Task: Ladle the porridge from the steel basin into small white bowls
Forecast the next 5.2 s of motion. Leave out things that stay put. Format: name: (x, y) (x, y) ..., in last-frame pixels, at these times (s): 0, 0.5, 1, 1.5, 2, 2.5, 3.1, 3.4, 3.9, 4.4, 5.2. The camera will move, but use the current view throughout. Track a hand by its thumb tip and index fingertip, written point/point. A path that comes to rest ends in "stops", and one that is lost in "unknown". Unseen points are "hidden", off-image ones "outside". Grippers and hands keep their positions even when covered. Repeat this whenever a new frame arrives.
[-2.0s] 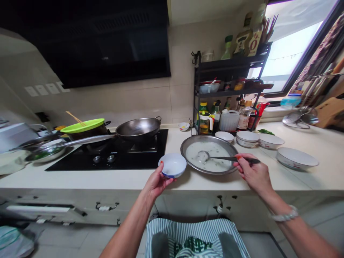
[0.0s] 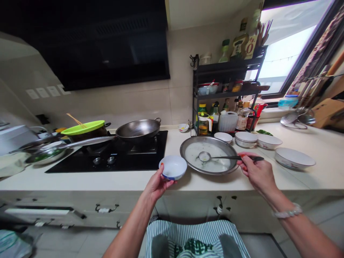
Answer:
steel ladle with black handle: (227, 158) (229, 156) (227, 156) (222, 151) (198, 157) (191, 170) (210, 157) (215, 156) (218, 154) (218, 153) (192, 159)
right hand: (239, 154)/(238, 154) (240, 152)/(241, 153) (237, 152)/(238, 152) (233, 147)/(235, 148) (207, 152)/(207, 153) (203, 178)/(194, 175) (219, 159)/(216, 157) (225, 153)/(225, 153) (228, 150)/(230, 151) (228, 148)/(228, 148) (202, 162)/(199, 160)

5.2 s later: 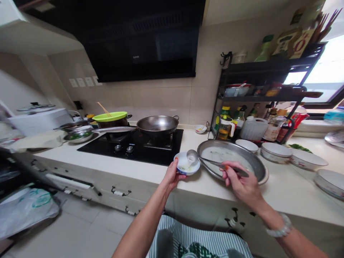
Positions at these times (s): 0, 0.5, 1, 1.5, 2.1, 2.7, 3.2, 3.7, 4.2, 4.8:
steel ladle with black handle: (215, 163) (231, 165) (239, 168) (246, 167) (246, 164) (244, 161) (218, 160) (226, 161) (236, 162) (242, 161)
right hand: (227, 168)/(223, 165) (244, 176)/(239, 170) (251, 171)/(248, 169) (260, 165)/(262, 165) (261, 165)/(262, 162) (259, 161)/(260, 159) (230, 161)/(227, 160) (235, 170)/(231, 165) (243, 160)/(243, 160) (254, 157)/(254, 159)

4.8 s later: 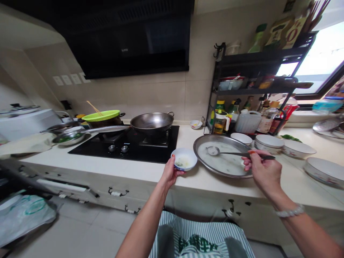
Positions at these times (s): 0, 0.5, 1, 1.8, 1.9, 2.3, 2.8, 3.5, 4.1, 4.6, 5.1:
small white bowl with blue pattern: (184, 159) (184, 159) (184, 159) (183, 160) (183, 160) (183, 159) (182, 153) (180, 148) stops
steel ladle with black handle: (238, 154) (236, 154) (227, 147) (203, 156) (205, 155) (232, 145) (229, 147) (229, 144) (222, 138) (200, 140) (197, 144)
left hand: (174, 155)/(179, 157) (174, 155)/(179, 157) (174, 155)/(179, 157) (174, 154)/(179, 156) (174, 154)/(179, 156) (174, 154)/(179, 156) (174, 149)/(177, 151) (172, 144)/(175, 146) stops
right hand: (249, 150)/(248, 151) (248, 150)/(250, 152) (240, 144)/(241, 143) (216, 162)/(209, 161) (219, 162)/(212, 160) (242, 142)/(241, 142) (239, 144)/(236, 144) (242, 142)/(242, 140) (233, 134)/(234, 133) (209, 138)/(206, 138) (208, 148)/(203, 146)

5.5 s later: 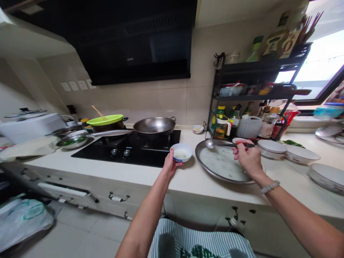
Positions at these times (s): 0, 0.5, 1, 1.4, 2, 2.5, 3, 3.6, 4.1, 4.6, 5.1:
steel ladle with black handle: (227, 145) (231, 151) (234, 150) (234, 150) (222, 142) (200, 146) (225, 145) (230, 150) (231, 149) (229, 145) (210, 143)
right hand: (237, 142)/(235, 142) (241, 149)/(240, 148) (247, 148)/(247, 146) (246, 147)/(247, 146) (234, 138)/(235, 137) (208, 147)/(205, 147) (235, 141)/(231, 141) (241, 146)/(240, 145) (243, 145)/(243, 144) (240, 141)/(240, 139) (221, 138)/(223, 137)

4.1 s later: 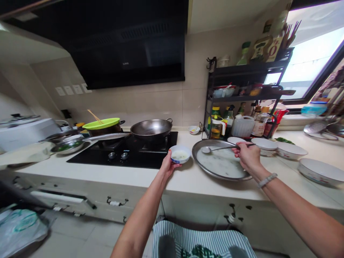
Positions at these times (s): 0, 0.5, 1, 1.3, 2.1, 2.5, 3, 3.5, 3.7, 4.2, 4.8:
steel ladle with black handle: (226, 148) (223, 144) (205, 143) (197, 148) (225, 149) (228, 149) (228, 149) (227, 149) (227, 149) (227, 148) (226, 145)
right hand: (236, 144)/(237, 143) (234, 140)/(234, 138) (216, 137)/(217, 137) (205, 148)/(202, 147) (233, 147)/(230, 147) (237, 147)/(236, 146) (239, 145)/(241, 145) (238, 145)/(239, 144) (238, 145)/(239, 144) (238, 144)/(238, 143) (237, 142)/(237, 141)

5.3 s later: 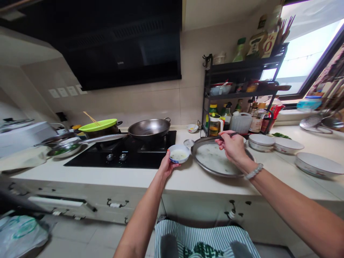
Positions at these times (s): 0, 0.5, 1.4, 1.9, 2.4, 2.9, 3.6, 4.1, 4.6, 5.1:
steel ladle with black handle: (209, 139) (194, 149) (221, 151) (228, 147) (227, 147) (226, 147) (225, 143) (202, 142) (199, 149) (223, 149)
right hand: (219, 133)/(220, 134) (205, 159)/(200, 158) (230, 148)/(228, 148) (239, 144)/(240, 143) (237, 142)/(239, 142) (237, 143)/(237, 142) (235, 139)/(235, 139) (212, 138)/(211, 138) (210, 150)/(208, 148) (232, 146)/(231, 146)

